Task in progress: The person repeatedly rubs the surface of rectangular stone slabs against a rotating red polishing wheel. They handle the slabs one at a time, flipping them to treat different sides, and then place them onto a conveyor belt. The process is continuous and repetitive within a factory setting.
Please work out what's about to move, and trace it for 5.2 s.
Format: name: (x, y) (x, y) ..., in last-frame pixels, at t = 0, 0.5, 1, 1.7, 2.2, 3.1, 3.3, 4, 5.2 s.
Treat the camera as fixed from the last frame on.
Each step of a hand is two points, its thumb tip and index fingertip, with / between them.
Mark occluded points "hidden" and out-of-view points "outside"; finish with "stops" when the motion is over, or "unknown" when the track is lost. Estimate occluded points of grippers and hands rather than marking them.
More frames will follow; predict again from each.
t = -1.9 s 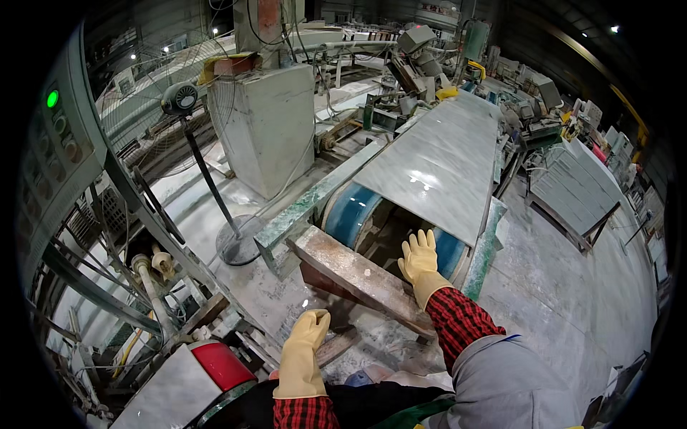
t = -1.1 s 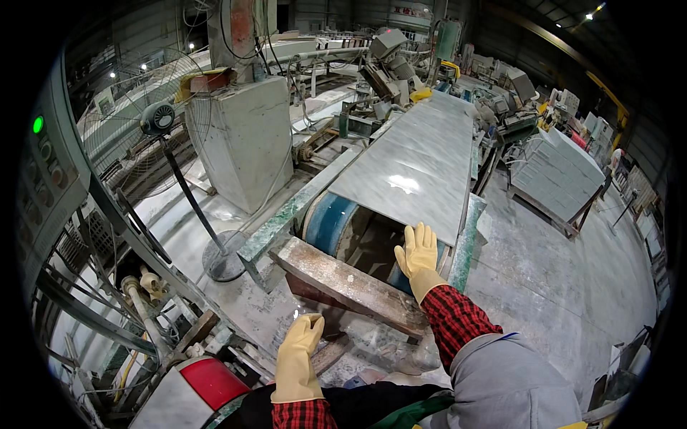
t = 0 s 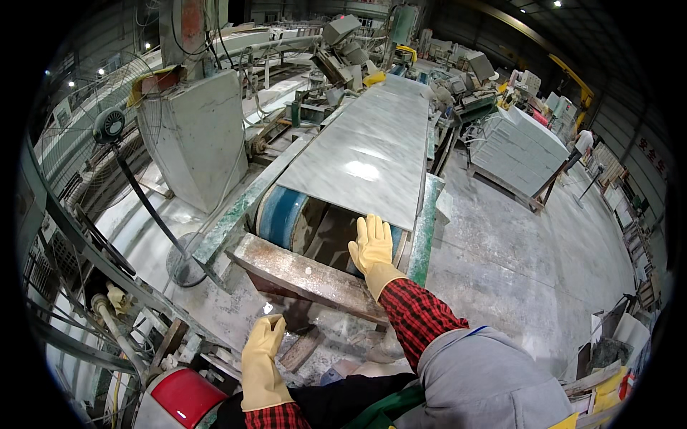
left hand: (284, 320)/(281, 318) (282, 322)/(278, 319) (283, 323)/(281, 321) (282, 323)/(280, 320) (283, 323)/(280, 320) (282, 323)/(280, 319) (282, 322)/(280, 320) (284, 324)/(281, 322) (267, 331)/(268, 334)

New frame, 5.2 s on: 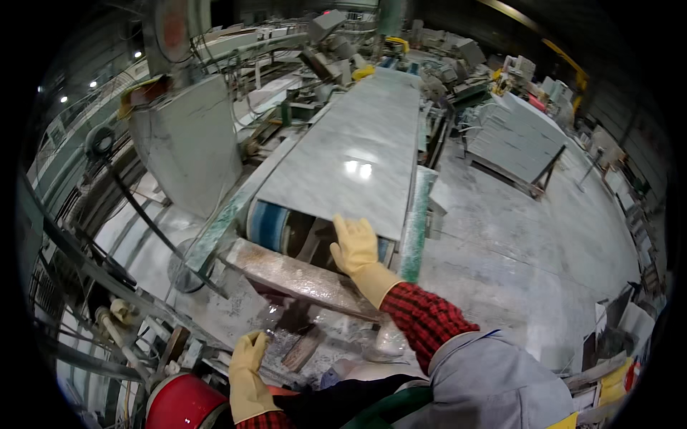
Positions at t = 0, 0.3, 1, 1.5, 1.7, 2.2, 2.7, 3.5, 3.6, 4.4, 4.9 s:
rectangular grey-white marble slab: (331, 207) (328, 207) (320, 184) (321, 200) (316, 214) (173, 391) (163, 427) outside outside outside outside
left hand: (262, 335)/(264, 338) (262, 342)/(263, 342) (267, 338)/(266, 338) (270, 338)/(269, 337) (264, 334)/(268, 332) (205, 344)/(206, 330) (179, 396)/(180, 384) (178, 406)/(180, 394) (185, 396)/(187, 388) (193, 377)/(196, 366) (191, 392)/(202, 390)
right hand: (338, 244)/(341, 221) (341, 219)/(343, 196) (348, 196)/(350, 195) (343, 214)/(343, 209) (337, 214)/(341, 205) (229, 338)/(205, 337) (196, 299)/(199, 285) (187, 347)/(192, 344) (188, 348)/(193, 346) (184, 371)/(193, 360) (252, 310)/(254, 315)

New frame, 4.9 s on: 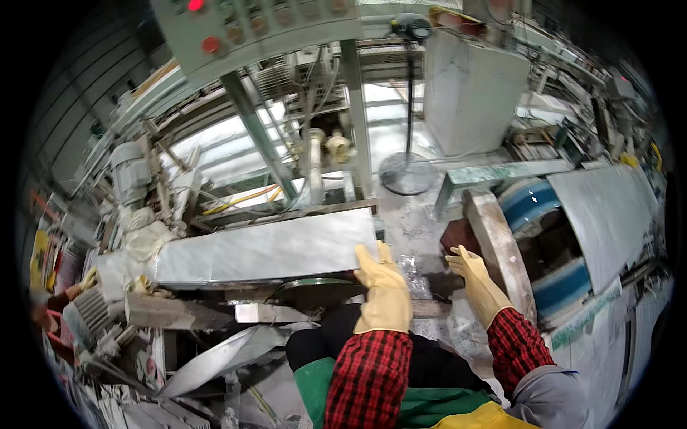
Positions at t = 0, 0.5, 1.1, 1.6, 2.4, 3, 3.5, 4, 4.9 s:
rectangular grey-white marble slab: (301, 246) (437, 226) stops
left hand: (355, 249)/(356, 256) (410, 250)/(408, 251) (464, 253)/(459, 253) (468, 252)/(461, 251) (479, 270)/(472, 265) (480, 271)/(476, 267) (480, 273)/(476, 265) stops
right hand: (456, 246)/(448, 251) (421, 320)/(419, 330) (455, 294)/(451, 296) (516, 282)/(516, 281) (518, 279)/(519, 280) stops

